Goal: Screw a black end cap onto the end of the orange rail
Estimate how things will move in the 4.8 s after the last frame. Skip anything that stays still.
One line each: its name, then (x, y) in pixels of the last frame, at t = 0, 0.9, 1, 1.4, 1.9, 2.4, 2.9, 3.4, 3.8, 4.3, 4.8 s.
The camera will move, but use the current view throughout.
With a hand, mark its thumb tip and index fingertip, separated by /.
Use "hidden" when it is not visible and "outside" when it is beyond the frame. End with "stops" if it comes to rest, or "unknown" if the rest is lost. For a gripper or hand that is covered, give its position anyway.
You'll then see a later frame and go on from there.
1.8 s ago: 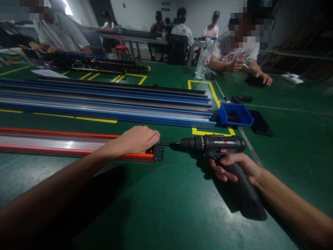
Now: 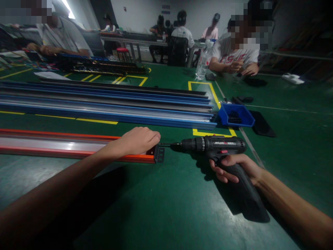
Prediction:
left hand: (155, 141)/(154, 142) (156, 140)/(154, 141) (155, 141)/(154, 141) (155, 140)/(153, 141) (155, 141)/(154, 142) (155, 141)/(154, 142) (155, 140)/(153, 142) (155, 140)/(154, 142) (156, 140)/(154, 142) (156, 140)/(153, 141) (149, 133)/(142, 139)

